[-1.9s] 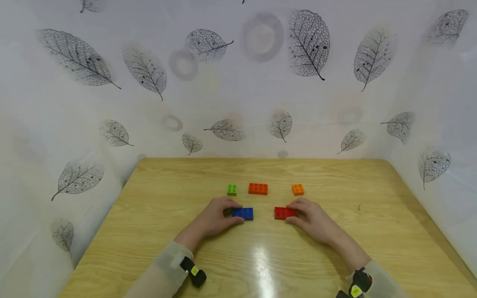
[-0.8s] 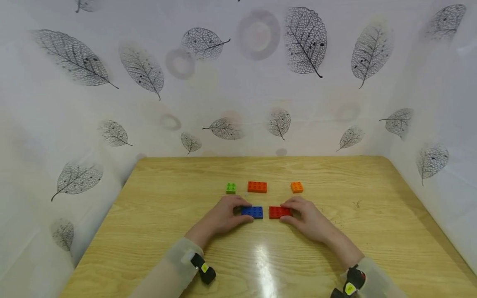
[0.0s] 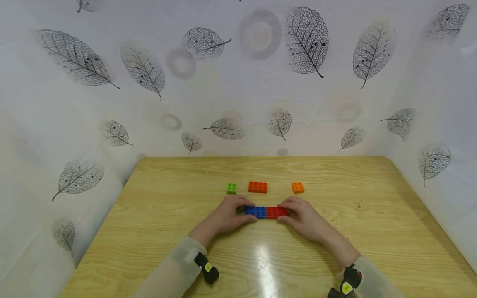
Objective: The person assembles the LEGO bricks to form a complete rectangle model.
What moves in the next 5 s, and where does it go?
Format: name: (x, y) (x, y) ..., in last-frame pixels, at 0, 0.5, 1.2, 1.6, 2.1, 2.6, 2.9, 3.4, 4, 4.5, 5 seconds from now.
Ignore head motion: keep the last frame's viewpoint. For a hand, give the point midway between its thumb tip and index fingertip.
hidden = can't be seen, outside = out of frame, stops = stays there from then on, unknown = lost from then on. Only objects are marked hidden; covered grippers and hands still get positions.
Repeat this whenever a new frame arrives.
right hand: (276, 213) (276, 213) (275, 213) (274, 208) (273, 196) (266, 188) (264, 187) (262, 187) (261, 188) (263, 188) (266, 190)

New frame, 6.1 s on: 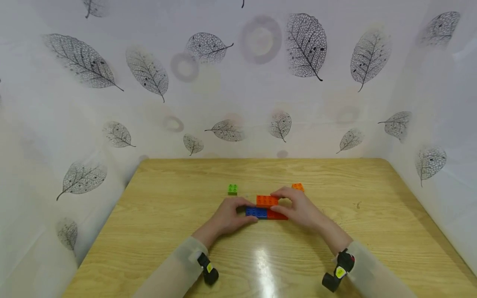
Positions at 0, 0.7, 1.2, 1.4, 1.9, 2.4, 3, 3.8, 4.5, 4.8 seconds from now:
left hand: (257, 213) (257, 213) (257, 213) (257, 213) (258, 213) (266, 208) stops
right hand: (270, 202) (270, 208) (270, 211) (270, 211) (269, 213) (269, 212) (269, 210) (269, 212) (270, 210) (273, 207)

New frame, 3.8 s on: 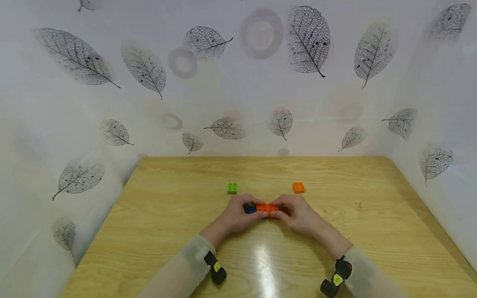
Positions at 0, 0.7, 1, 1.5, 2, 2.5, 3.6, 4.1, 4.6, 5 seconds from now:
right hand: (270, 212) (270, 210) (273, 207) (282, 196) (290, 187) (296, 184) (298, 187) stops

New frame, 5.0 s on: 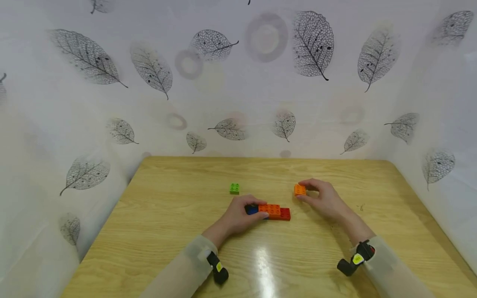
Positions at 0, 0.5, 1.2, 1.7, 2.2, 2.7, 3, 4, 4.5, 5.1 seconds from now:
small orange square LEGO brick: (300, 190) (299, 191) (293, 196) (289, 201) (287, 205) (286, 208) stops
right hand: (298, 191) (296, 193) (291, 198) (286, 204) (284, 207) (283, 210) stops

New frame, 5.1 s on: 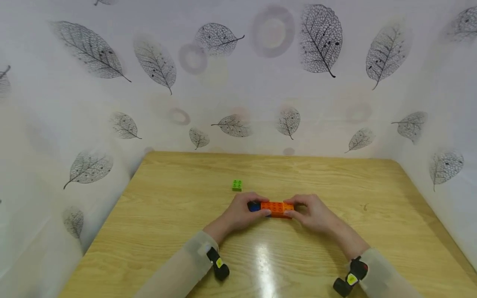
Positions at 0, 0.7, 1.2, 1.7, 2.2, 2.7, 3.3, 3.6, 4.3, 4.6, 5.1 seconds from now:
left hand: (270, 206) (269, 205) (261, 193) (250, 186) (244, 184) (242, 185) (240, 186) (242, 187) (246, 187) (246, 187) (248, 192)

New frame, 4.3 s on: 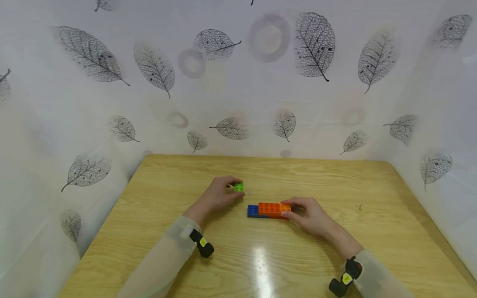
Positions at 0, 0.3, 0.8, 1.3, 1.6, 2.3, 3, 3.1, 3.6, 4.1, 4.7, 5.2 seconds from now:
small green square LEGO brick: (239, 187) (239, 187) (242, 192) (246, 198) (250, 202) (253, 206) stops
left hand: (243, 189) (243, 188) (246, 193) (250, 199) (253, 203) (257, 208) stops

